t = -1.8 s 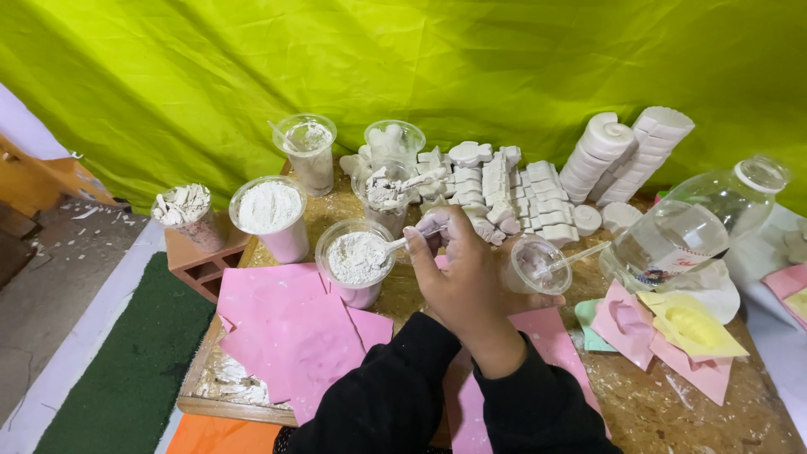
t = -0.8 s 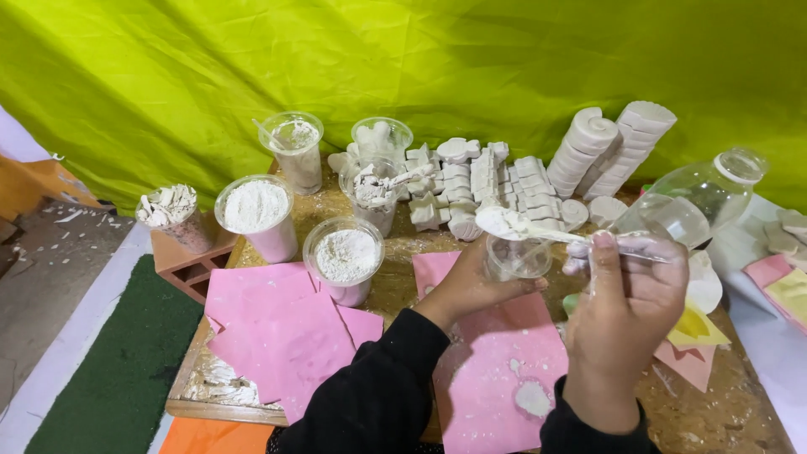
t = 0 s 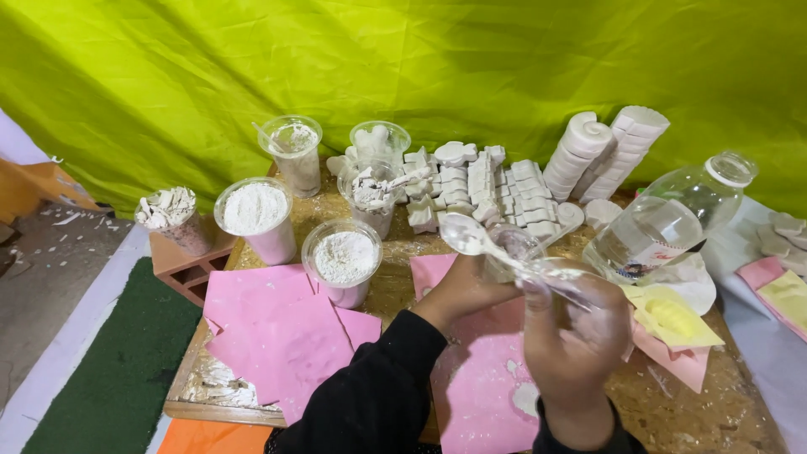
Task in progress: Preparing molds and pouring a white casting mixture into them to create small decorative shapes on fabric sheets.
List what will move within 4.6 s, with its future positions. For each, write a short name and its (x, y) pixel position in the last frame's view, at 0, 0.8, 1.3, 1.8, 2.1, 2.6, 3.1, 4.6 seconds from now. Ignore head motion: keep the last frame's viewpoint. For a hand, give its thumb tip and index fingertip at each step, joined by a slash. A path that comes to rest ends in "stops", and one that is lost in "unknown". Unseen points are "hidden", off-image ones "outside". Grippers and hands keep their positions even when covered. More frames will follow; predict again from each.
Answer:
small clear plastic mixing cup: (511, 252) (522, 264) (521, 268) (520, 268) (523, 272) stops
powder-coated plastic scoop spoon: (494, 250) (376, 268) stops
clear plastic stirring spoon: (542, 246) (547, 260) (534, 269) stops
left hand: (528, 284)/(528, 246) (552, 304)/(537, 242) (543, 311)/(535, 248) (539, 303)/(529, 248) (538, 314)/(534, 250) stops
right hand: (527, 285)/(553, 277) (538, 263)/(551, 260) (517, 275)/(528, 272) (527, 269)/(537, 263) (525, 275)/(537, 264) (518, 276)/(526, 271) (517, 274)/(529, 269) (522, 279)/(536, 281)

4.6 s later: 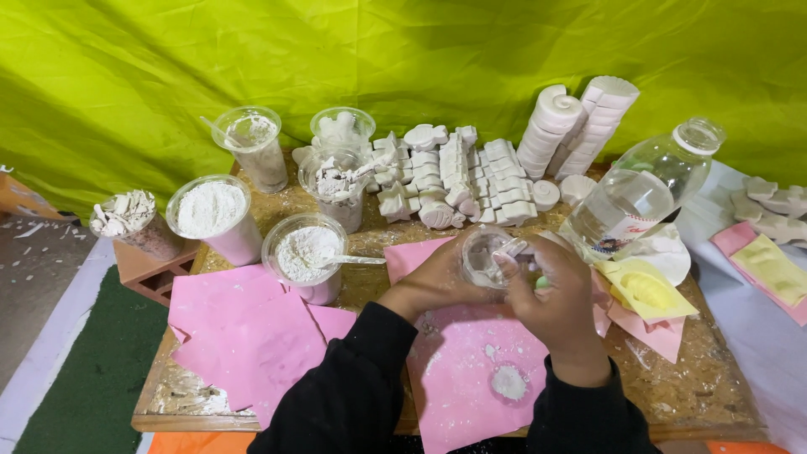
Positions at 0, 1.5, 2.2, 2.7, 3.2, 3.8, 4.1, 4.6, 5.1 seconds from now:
right hand: (497, 261)/(511, 262) (536, 259)/(545, 261) (503, 266)/(513, 267) (499, 265)/(507, 269) (508, 262)/(514, 264) (500, 258)/(512, 258) (493, 268)/(506, 264) (501, 262)/(510, 262) (493, 264)/(510, 260)

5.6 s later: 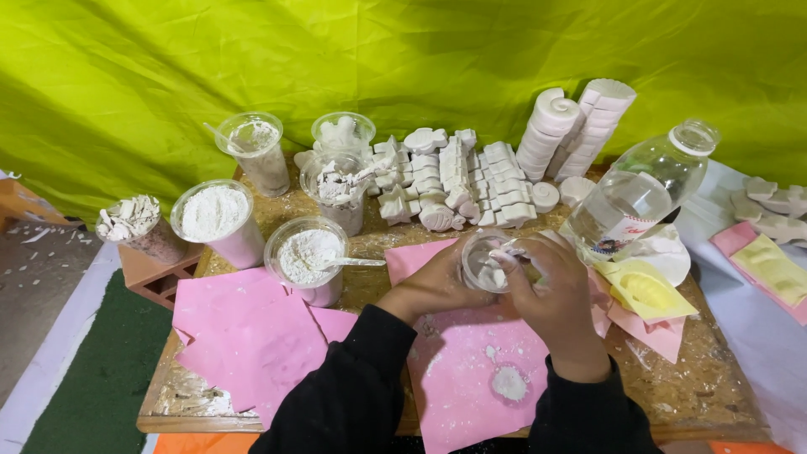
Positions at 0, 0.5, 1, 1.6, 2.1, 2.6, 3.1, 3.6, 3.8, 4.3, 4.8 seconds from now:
small clear plastic mixing cup: (489, 261) (492, 265) (485, 257) (486, 261) (485, 258) (485, 257) (486, 268) (489, 286) (486, 289) stops
clear plastic stirring spoon: (503, 251) (518, 257) (509, 258) (500, 247) (493, 259) (504, 247) (495, 259) (506, 266) (490, 274) (488, 279) (493, 288)
left hand: (497, 304)/(504, 237) (493, 308)/(501, 245) (497, 300)/(500, 233) (498, 299)/(499, 236) (500, 298)/(501, 241) (495, 295)/(497, 233) (497, 307)/(506, 244) (492, 339)/(518, 278) (494, 341)/(522, 280) (503, 340)/(518, 309) (498, 341)/(515, 308)
right hand: (498, 259)/(510, 253) (523, 257)/(530, 254) (516, 262)/(527, 259) (491, 250)/(505, 242) (488, 270)/(498, 263) (499, 245)/(511, 247) (492, 269)/(500, 266) (503, 271)/(511, 264) (491, 287)/(495, 282) (491, 286)/(490, 281) (492, 297)/(494, 281)

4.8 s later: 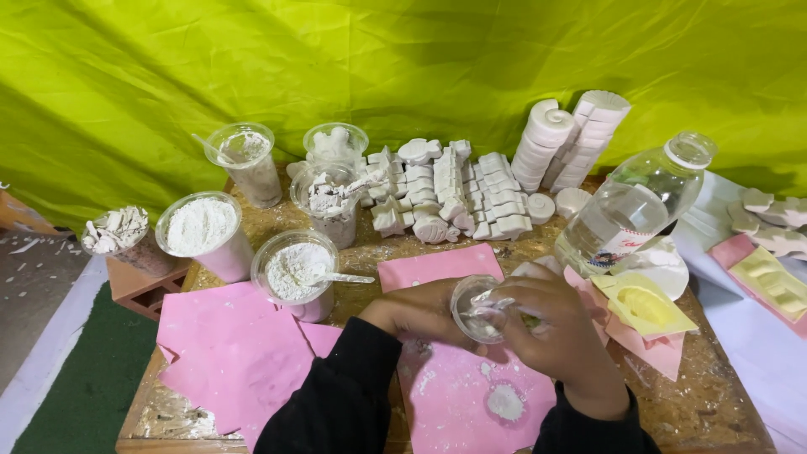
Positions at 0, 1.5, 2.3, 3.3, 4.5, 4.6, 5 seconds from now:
clear plastic stirring spoon: (487, 304) (494, 302) (491, 296) (491, 308) (484, 302) (488, 300) (499, 292)
left hand: (492, 360)/(510, 325) (492, 349)/(506, 294) (498, 346)/(501, 290) (492, 343)/(496, 294) (491, 341)/(494, 294) (488, 343)/(494, 289) (488, 352)/(490, 283)
right hand: (486, 313)/(489, 296) (491, 311)/(494, 304) (488, 302)/(496, 286) (489, 315)/(493, 309) (482, 306)/(485, 302) (487, 305)/(488, 300) (514, 281)/(531, 272)

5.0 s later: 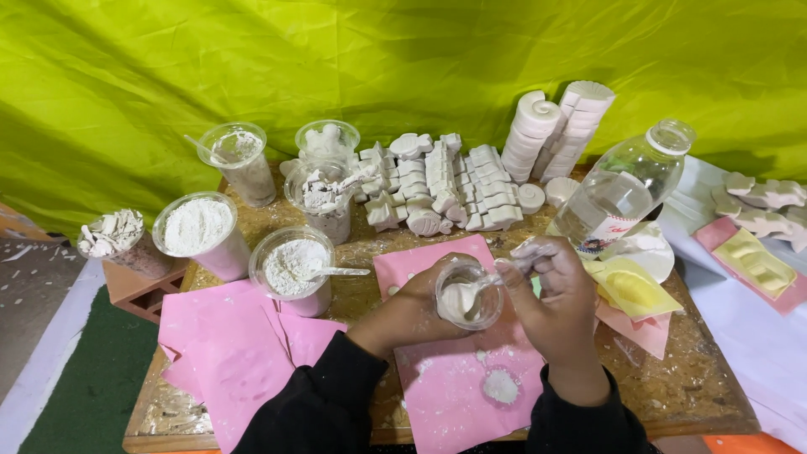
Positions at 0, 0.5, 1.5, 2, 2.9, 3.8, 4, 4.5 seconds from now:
small clear plastic mixing cup: (469, 294) (459, 280) (453, 268) (449, 268) (475, 318) stops
clear plastic stirring spoon: (489, 280) (496, 276) (485, 259) (480, 260) (491, 325) (502, 320) stops
yellow square shell mold: (633, 288) (633, 288) (642, 278) (467, 343) (461, 348) stops
left hand: (480, 338)/(481, 271) (476, 329)/(468, 261) (479, 302)/(466, 244) (468, 302)/(464, 246) (455, 335)/(487, 285) (430, 308)/(490, 288) (426, 303)/(490, 289) (438, 301)/(490, 283)
right hand: (503, 268)/(519, 259) (516, 277)/(542, 263) (636, 313)/(630, 306) (485, 389)/(485, 363) (515, 351)/(505, 345) (522, 344)/(521, 335) (526, 343)/(524, 336) (527, 344)/(527, 339)

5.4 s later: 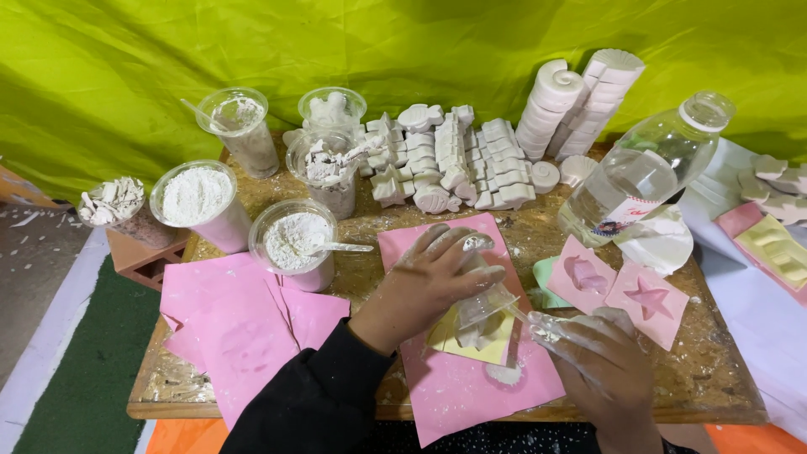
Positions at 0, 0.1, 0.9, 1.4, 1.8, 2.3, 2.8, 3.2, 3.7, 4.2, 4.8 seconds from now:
small clear plastic mixing cup: (483, 294) (482, 294) (486, 297) (481, 290) (479, 287) (478, 280) (485, 275) (473, 255) (447, 245) (452, 251) (452, 251)
clear plastic stirring spoon: (518, 314) (523, 319) (514, 317) (545, 339) (536, 331) (553, 345) (508, 301) (503, 263) (471, 251) stops
yellow square shell mold: (472, 334) (472, 334) (472, 334) (472, 334) (472, 334) (472, 334) (472, 334) (472, 334) (472, 334) (479, 328) (491, 339)
left hand: (445, 278)/(500, 273) (446, 275)/(499, 273) (457, 272)/(496, 271) (440, 266)/(489, 262) (446, 268)/(489, 263) (436, 264)/(485, 254) (467, 290)/(476, 243) (479, 290)/(485, 247) (466, 283)/(459, 228) (461, 296)/(438, 233) (447, 328)/(439, 317)
right hand: (543, 344)/(543, 336) (552, 352)/(556, 348) (532, 339)/(533, 340) (607, 377)/(602, 385) (585, 362)/(588, 371) (619, 375)/(612, 375) (550, 328)/(557, 338) (543, 320)/(573, 284) (511, 319)/(523, 288) (510, 322)/(524, 283) (512, 328)/(535, 286)

